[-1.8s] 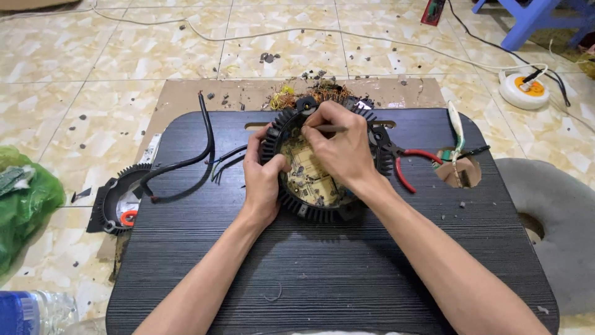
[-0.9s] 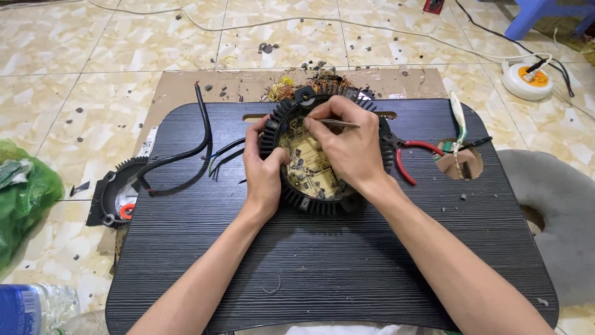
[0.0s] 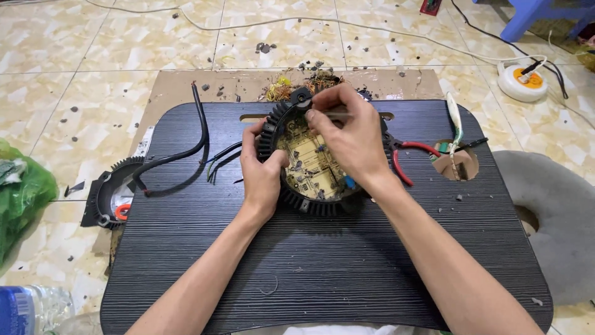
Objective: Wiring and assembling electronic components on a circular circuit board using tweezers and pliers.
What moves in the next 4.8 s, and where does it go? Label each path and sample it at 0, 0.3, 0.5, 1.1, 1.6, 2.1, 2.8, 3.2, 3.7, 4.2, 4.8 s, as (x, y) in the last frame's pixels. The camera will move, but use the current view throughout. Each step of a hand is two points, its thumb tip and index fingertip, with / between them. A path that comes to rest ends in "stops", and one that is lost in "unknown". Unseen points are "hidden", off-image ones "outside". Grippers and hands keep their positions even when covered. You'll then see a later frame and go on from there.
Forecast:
metal tweezers: (330, 114) (332, 104) (334, 101) (335, 107) (340, 112) (348, 118) (343, 120) (342, 120) (345, 118) (344, 124) (344, 127)
right hand: (312, 114)/(313, 105) (318, 108)/(313, 103) (320, 103)/(315, 100) (321, 112)/(316, 106) (323, 116)/(324, 107) (329, 122)/(324, 118) (327, 128)/(320, 125) (325, 124)/(317, 120) (332, 119)/(321, 114) (331, 123)/(320, 118) (327, 132)/(314, 126)

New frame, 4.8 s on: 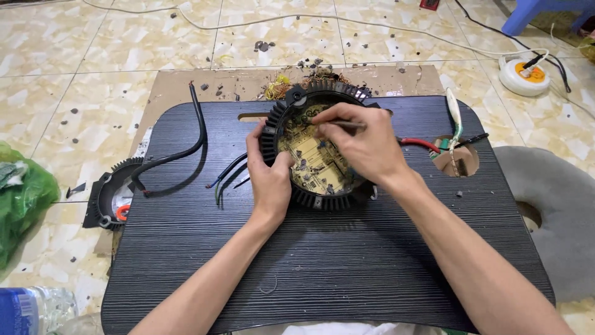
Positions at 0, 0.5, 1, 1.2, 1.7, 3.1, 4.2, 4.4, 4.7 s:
round black finned housing with circuit board: (322, 146) (324, 145) (322, 139) (319, 132) (320, 132) stops
metal tweezers: (341, 124) (349, 137) (341, 140) (342, 134) (332, 150) (340, 120) (328, 138) (329, 139) (334, 137)
left hand: (292, 161)/(271, 121) (291, 133)/(270, 121) (283, 146)/(278, 118) (285, 144)/(274, 115) (289, 142)/(270, 117) (294, 146)/(276, 122) (296, 135)/(273, 111) (300, 135)/(277, 119) (294, 130)/(278, 122)
right hand: (325, 129)/(312, 123) (333, 137)/(321, 131) (326, 142)/(313, 138) (328, 133)/(315, 129) (318, 147)/(304, 143) (321, 116)/(326, 121) (310, 126)/(317, 133) (309, 131)/(319, 135) (314, 131)/(322, 129)

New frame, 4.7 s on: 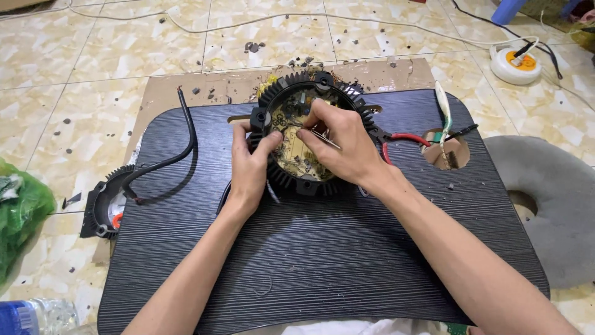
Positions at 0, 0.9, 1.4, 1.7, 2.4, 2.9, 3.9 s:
metal tweezers: (321, 138) (326, 133) (324, 118) (327, 114) (320, 123) (320, 126) (322, 128)
left hand: (282, 133)/(266, 126) (284, 138)/(264, 102) (284, 158)/(264, 106) (281, 161)/(261, 108) stops
right hand: (300, 133)/(309, 131) (307, 128)/(311, 128) (303, 117)/(303, 118) (300, 116)/(302, 116) (300, 121)/(298, 122) (303, 125)/(298, 127) (298, 132)/(300, 136)

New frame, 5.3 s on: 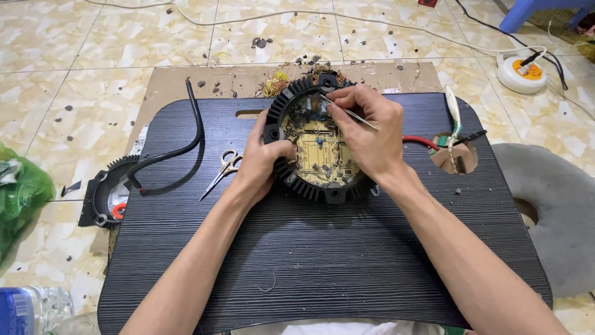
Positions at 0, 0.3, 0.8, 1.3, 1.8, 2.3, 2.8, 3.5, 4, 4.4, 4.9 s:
metal tweezers: (351, 114) (354, 108) (364, 98) (360, 107) (361, 103) (366, 95) (365, 106) (341, 131) (347, 121) (328, 128) (340, 129)
left hand: (297, 159)/(292, 110) (296, 160)/(288, 106) (293, 163)/(291, 112) (292, 163)/(290, 115) (292, 164)/(290, 117) (292, 163)/(293, 119) (293, 161)/(290, 126) (293, 166)/(293, 121) (293, 163)/(293, 121) (298, 162)/(291, 112) (299, 162)/(296, 119)
right hand: (332, 107)/(334, 107) (331, 102)/(331, 105) (336, 97)/(342, 103) (332, 100)/(339, 103) (335, 95)/(340, 102) (337, 91)/(345, 98) (333, 100)/(340, 105) (322, 119)/(330, 132) (324, 112)/(327, 120) (320, 111)/(319, 127) (328, 110)/(326, 127)

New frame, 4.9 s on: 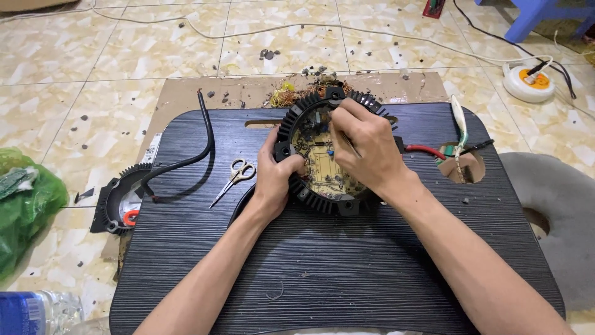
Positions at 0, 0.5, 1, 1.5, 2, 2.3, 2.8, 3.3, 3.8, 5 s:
metal tweezers: (346, 138) (345, 127) (354, 132) (360, 121) (370, 102) (374, 100) (364, 118) stops
right hand: (334, 119)/(333, 135) (331, 117)/(333, 129) (336, 118)/(338, 131) (337, 116)/(340, 118) (340, 109)/(347, 110) (340, 112)/(344, 110) (335, 118)/(343, 114) (333, 118)/(340, 115) (325, 118)/(332, 117) (337, 113)/(340, 115)

